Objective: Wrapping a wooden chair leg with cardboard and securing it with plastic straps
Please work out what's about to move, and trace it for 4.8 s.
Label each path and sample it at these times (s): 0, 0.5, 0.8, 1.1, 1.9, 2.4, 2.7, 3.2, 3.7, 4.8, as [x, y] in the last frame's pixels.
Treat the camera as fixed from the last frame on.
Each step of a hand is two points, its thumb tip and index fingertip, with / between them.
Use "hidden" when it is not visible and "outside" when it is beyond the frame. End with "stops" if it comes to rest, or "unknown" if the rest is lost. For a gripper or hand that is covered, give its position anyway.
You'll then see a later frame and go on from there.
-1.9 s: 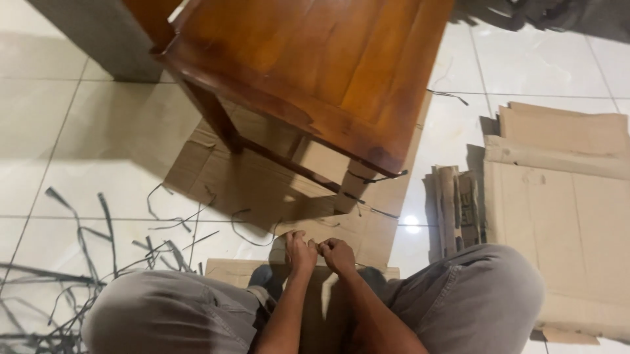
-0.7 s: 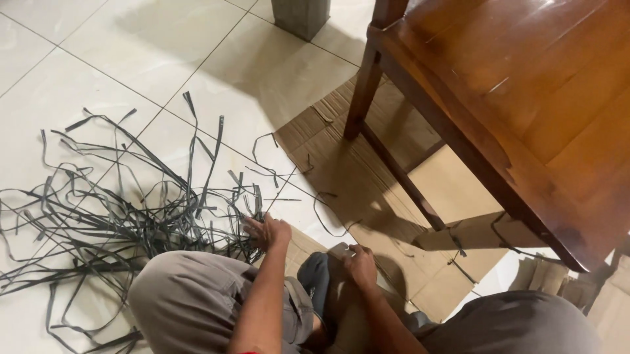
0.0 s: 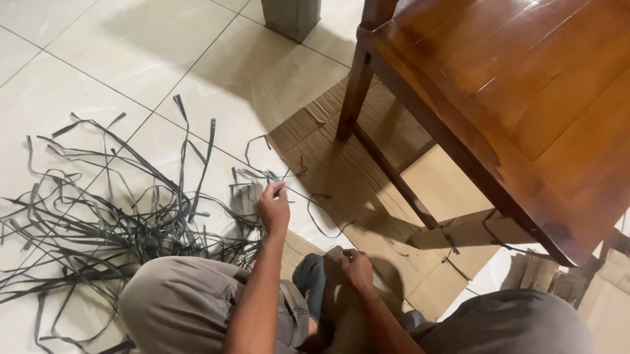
black plastic strap: [273, 181] [338, 209] [345, 219] [340, 220] [368, 234] [365, 227] [383, 236] [445, 274] [454, 274] [432, 258]
left hand: [283, 191]/[284, 184] [344, 195]/[336, 187] [355, 207]/[347, 198] [346, 203]/[339, 197] [315, 197]/[291, 195] [361, 210]/[359, 210] [366, 203]/[363, 203] [417, 231]/[418, 230] [418, 246]/[413, 243] [416, 252]/[398, 242]
right hand: [341, 258]/[344, 253] [361, 228]/[361, 219] [348, 234]/[347, 232] [348, 234]/[350, 221] [370, 226]/[364, 230] [372, 232]/[370, 238] [399, 246]/[395, 251] [443, 308]/[440, 312] [466, 267]/[462, 269] [445, 267]/[440, 273]

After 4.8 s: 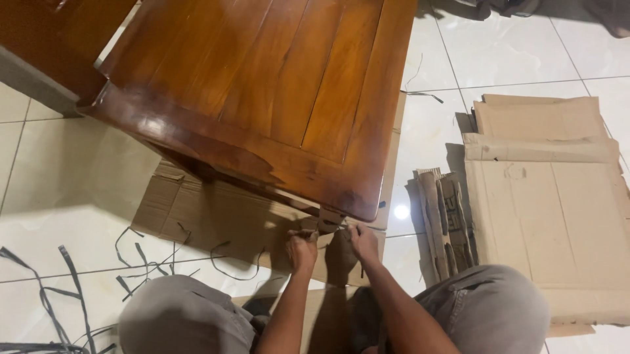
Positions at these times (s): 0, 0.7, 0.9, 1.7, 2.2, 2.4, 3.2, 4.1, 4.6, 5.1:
black plastic strap: [333, 228] [324, 249] [326, 249] [318, 250] [319, 250] [320, 250] [320, 251] [326, 247] [328, 247] [333, 245]
left hand: [318, 233]/[302, 234] [324, 255]/[327, 256] [325, 259]/[326, 256] [317, 266]/[319, 259] [314, 261]/[316, 256] [314, 260]/[317, 256] [313, 256]/[316, 258] [323, 244]/[323, 241] [327, 256]/[329, 250] [327, 253]/[325, 253]
right hand: [348, 226]/[351, 231] [324, 275]/[323, 273] [320, 279]/[323, 276] [320, 256]/[318, 249] [323, 257]/[325, 249] [327, 258]/[323, 250] [328, 270]/[321, 253] [330, 250]/[328, 252] [332, 251]/[332, 251] [340, 251]/[340, 255]

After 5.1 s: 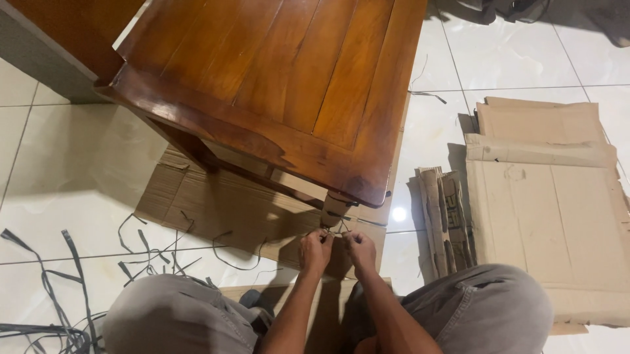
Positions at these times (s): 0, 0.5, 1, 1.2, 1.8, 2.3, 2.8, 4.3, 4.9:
left hand: [331, 237]/[329, 238] [321, 231]/[322, 235] [335, 241]/[332, 250] [337, 241]/[335, 250] [331, 233]/[333, 243] [334, 231]/[335, 237] [329, 235]/[332, 241] [328, 233]/[324, 235] [335, 241]/[335, 240]
right hand: [343, 237]/[343, 241] [357, 222]/[358, 228] [360, 213]/[357, 217] [354, 217]/[354, 224] [342, 229]/[343, 230] [343, 236]/[344, 236] [342, 240]/[344, 242] stops

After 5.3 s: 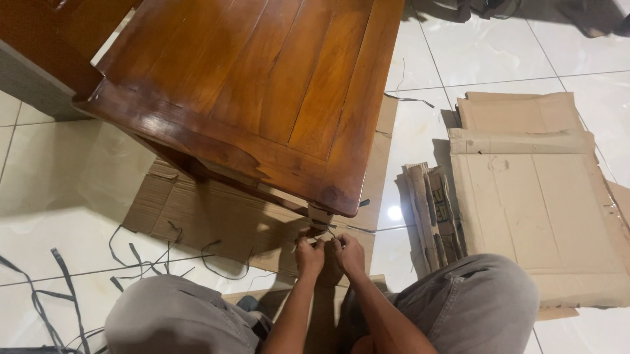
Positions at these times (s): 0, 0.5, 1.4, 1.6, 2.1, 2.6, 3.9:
left hand: [322, 237]/[313, 232] [323, 235]/[319, 240] [326, 238]/[327, 240] [330, 239]/[329, 242] [325, 244]/[327, 240] stops

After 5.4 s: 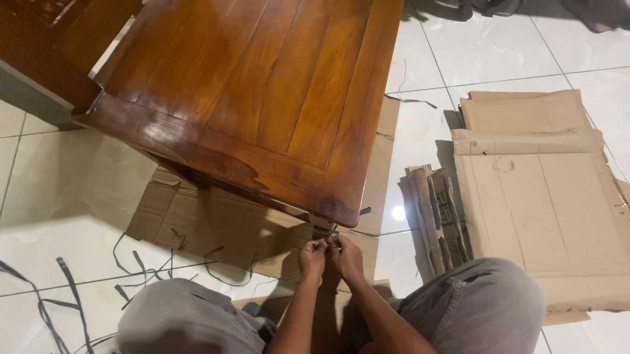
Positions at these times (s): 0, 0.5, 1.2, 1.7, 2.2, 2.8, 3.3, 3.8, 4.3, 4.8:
wooden chair: [249, 93] [249, 93] [249, 93] [249, 93] [247, 100] [250, 101] [252, 63] [245, 48] [249, 51] [248, 59]
black plastic strap: [330, 238] [333, 239] [335, 239] [316, 250] hidden hidden hidden hidden hidden hidden
left hand: [324, 243]/[324, 243] [328, 242]/[321, 241] [322, 242]/[313, 240] [282, 218]/[280, 214] [183, 184]/[183, 177] [100, 157]/[79, 146] [132, 153]/[123, 139] [137, 158]/[108, 138] [146, 182]/[138, 171] [186, 190]/[148, 182]
right hand: [331, 245]/[329, 243] [344, 238]/[346, 243] [363, 239]/[362, 240] [336, 235]/[337, 217] [274, 239]/[308, 217] [285, 235]/[305, 225] [331, 174]/[345, 167] [329, 157]/[347, 148] [342, 143]/[366, 134] [359, 166]/[394, 125]

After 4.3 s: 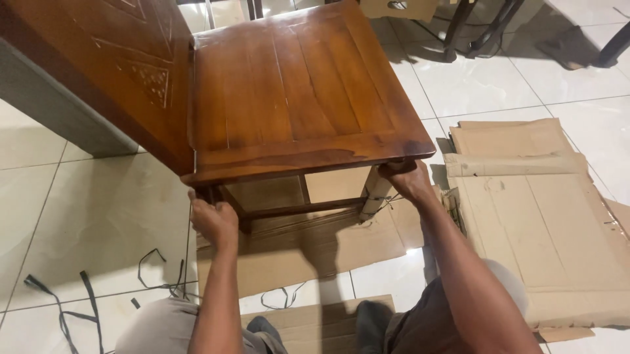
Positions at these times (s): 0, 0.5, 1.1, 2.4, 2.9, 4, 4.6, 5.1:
wooden chair: [290, 103] [294, 110] [295, 118] stops
folded cardboard strip: [445, 240] [445, 240] [445, 240] [452, 239] [404, 249] [314, 226] [314, 228] [312, 221]
left hand: [215, 210]/[207, 201] [249, 215]/[218, 210] [388, 256]/[388, 248] [431, 257]/[427, 249] [389, 250]/[375, 239] [301, 221]/[288, 241] [297, 233]/[285, 246] [294, 223]/[283, 236]
right hand: [373, 172]/[389, 164] [391, 189]/[415, 155] [412, 237]/[422, 225] [446, 274]/[439, 266] [399, 281]/[391, 282] [339, 234]/[340, 221] [340, 233]/[338, 231] [339, 223]/[336, 223]

